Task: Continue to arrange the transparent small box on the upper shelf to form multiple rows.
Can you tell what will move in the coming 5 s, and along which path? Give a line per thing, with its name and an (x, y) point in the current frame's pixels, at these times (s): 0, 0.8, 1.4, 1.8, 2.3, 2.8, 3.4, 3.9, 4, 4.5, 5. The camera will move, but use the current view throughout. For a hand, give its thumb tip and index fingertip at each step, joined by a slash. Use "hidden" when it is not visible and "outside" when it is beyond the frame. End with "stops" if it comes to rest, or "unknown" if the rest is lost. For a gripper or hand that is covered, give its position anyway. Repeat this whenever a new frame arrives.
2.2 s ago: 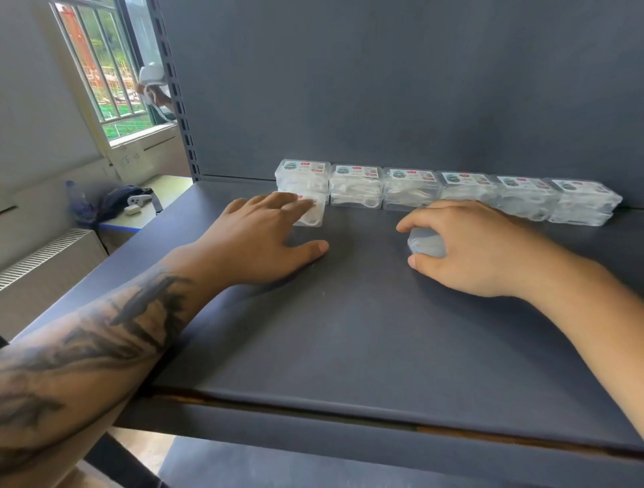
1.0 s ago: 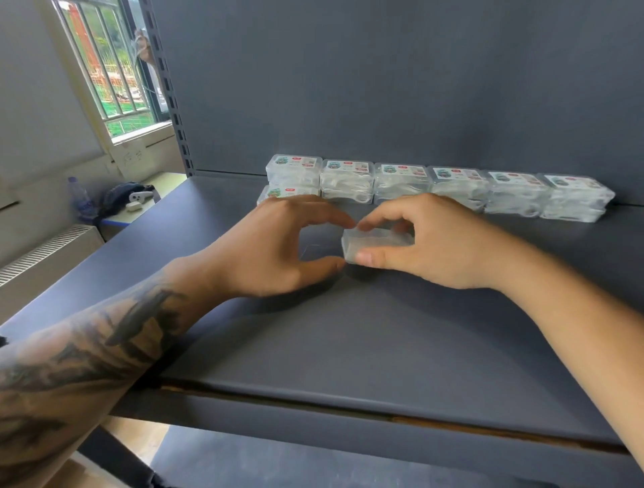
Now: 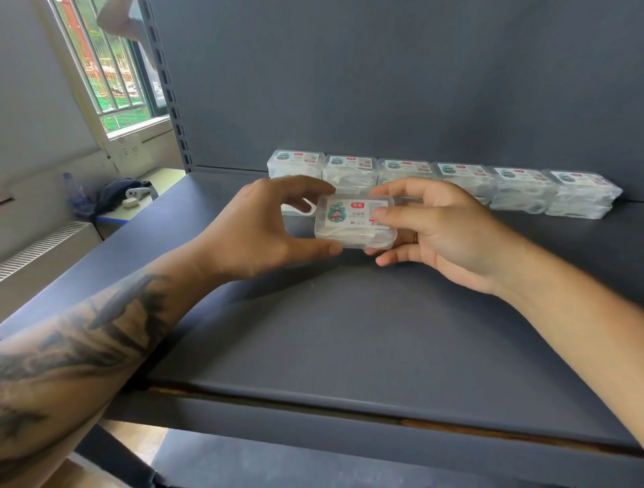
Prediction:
small transparent floss box: (354, 221) (342, 208) (341, 203) (341, 203) (355, 205) stops
left hand: (337, 249)/(332, 194) (334, 252)/(310, 230) (325, 242)/(308, 194) (324, 239)/(306, 193) (377, 260)/(355, 207) outside unknown
right hand: (374, 216)/(370, 200) (351, 230)/(346, 196) (346, 229)/(350, 190) (346, 230)/(350, 191) (414, 254)/(424, 218) outside unknown

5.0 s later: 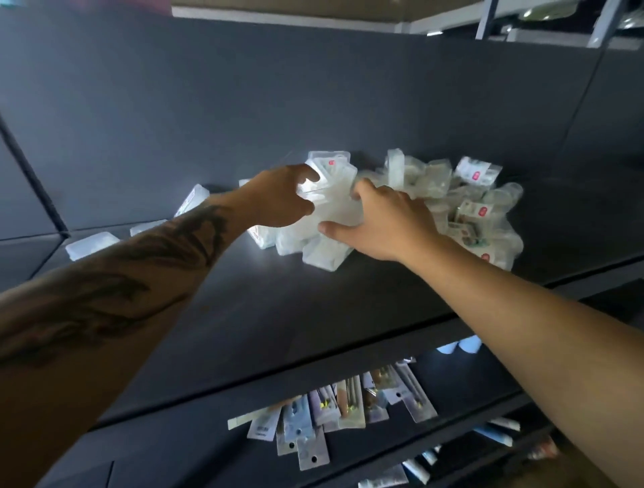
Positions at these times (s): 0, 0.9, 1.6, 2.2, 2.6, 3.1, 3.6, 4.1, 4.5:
small transparent floss box: (307, 204) (317, 203) (191, 294) hidden hidden hidden hidden outside outside
small transparent floss box: (342, 211) (354, 210) (272, 267) hidden hidden hidden hidden outside outside
left hand: (310, 206)/(315, 177) (317, 219)/(322, 186) (213, 322)/(195, 266) unknown
right hand: (318, 226)/(356, 198) (334, 227)/(360, 197) (254, 298)/(270, 237) unknown

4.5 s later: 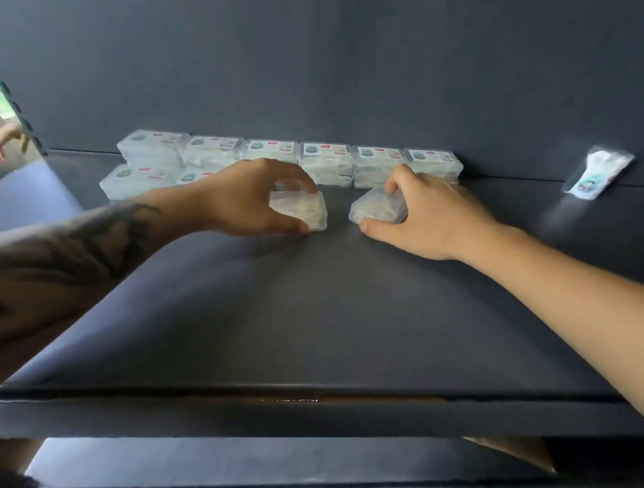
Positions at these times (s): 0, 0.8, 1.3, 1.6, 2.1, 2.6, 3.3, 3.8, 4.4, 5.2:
small transparent floss box: (300, 210) (297, 209) (302, 197) (300, 196) (306, 186) (302, 198) (280, 208) (275, 192) (271, 189) hidden
small transparent floss box: (378, 207) (347, 211) (347, 211) (347, 211) (347, 211) (347, 211) (368, 214) (356, 211) (354, 205) (314, 192)
left hand: (307, 227)/(316, 192) (284, 215)/(290, 197) (287, 198)/(289, 171) (286, 198)/(287, 174) (293, 212)/(291, 194) (282, 224)/(291, 141) (281, 225)/(278, 187) (303, 226)/(286, 179) (286, 207)/(281, 165) (297, 195)/(299, 171)
right hand: (360, 226)/(391, 198) (313, 215)/(308, 192) (320, 168)/(322, 177) (314, 176)/(320, 175) (305, 183)/(325, 149) (318, 187)/(311, 174) (360, 190)/(356, 193) (346, 192)/(343, 184) (357, 224)/(337, 188) (338, 186)/(316, 187)

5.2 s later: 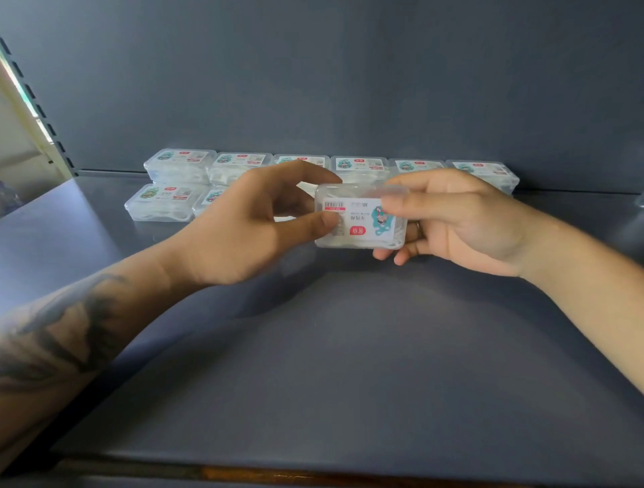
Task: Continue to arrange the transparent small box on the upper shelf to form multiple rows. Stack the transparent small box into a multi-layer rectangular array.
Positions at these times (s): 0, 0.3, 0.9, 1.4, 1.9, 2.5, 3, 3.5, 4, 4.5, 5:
small transparent floss box: (360, 216) (357, 209) (356, 212) (353, 222) (382, 240) (361, 210) stops
left hand: (337, 218)/(337, 189) (331, 223)/(323, 198) (339, 231)/(329, 182) (340, 260)/(338, 190) (360, 290)/(352, 211) (352, 289)/(349, 241) (346, 293)/(350, 242) (542, 364)/(467, 286) unknown
right hand: (385, 207)/(356, 207) (382, 227)/(365, 197) (360, 209)/(373, 174) (374, 211)/(372, 193) (399, 262)/(379, 222) (371, 237)/(357, 200) (371, 235)/(359, 201) (547, 301)/(515, 263) unknown

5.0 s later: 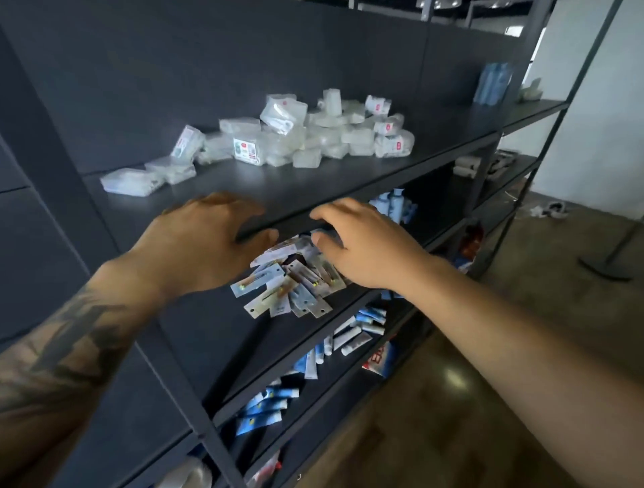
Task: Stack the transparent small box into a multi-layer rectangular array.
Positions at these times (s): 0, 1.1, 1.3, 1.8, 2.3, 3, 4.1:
small transparent floss box: (132, 182) (132, 182) (131, 184) (159, 188) (199, 226) hidden hidden
small transparent floss box: (171, 169) (171, 169) (173, 168) (209, 173) (253, 198) outside hidden
left hand: (277, 231)/(267, 202) (188, 180)/(154, 157) (191, 181)/(153, 181) (194, 181)/(175, 182) (251, 207)/(231, 200) unknown
right hand: (316, 234)/(314, 213) (199, 179)/(185, 161) (187, 184)/(173, 166) (223, 180)/(222, 170) (267, 206)/(250, 194) outside unknown

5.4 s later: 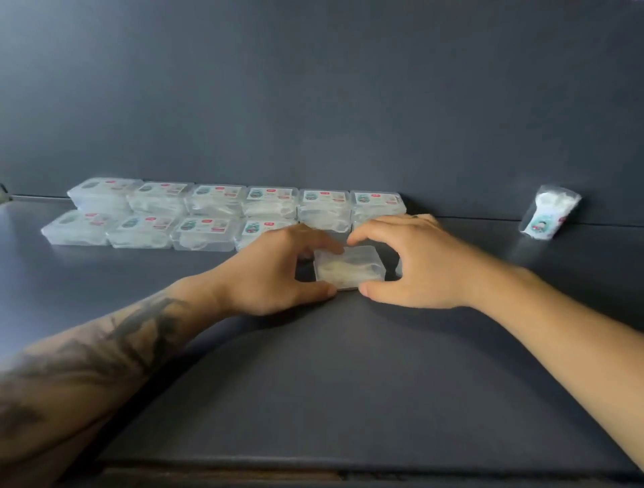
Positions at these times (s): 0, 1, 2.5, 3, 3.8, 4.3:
small transparent floss box: (349, 268) (354, 233) (340, 248) (335, 239) (323, 245) hidden
small transparent floss box: (399, 268) (399, 268) (415, 265) (428, 267) (386, 261) (386, 232)
left hand: (332, 289)/(344, 249) (327, 227)/(326, 232) (367, 294)/(355, 235) (354, 279)/(346, 229) (358, 261)/(359, 227) (356, 249)/(345, 239)
right hand: (359, 287)/(345, 246) (373, 242)/(374, 211) (389, 276)/(384, 253) (415, 296)/(402, 240) (394, 232)/(370, 243) (397, 244)/(389, 221)

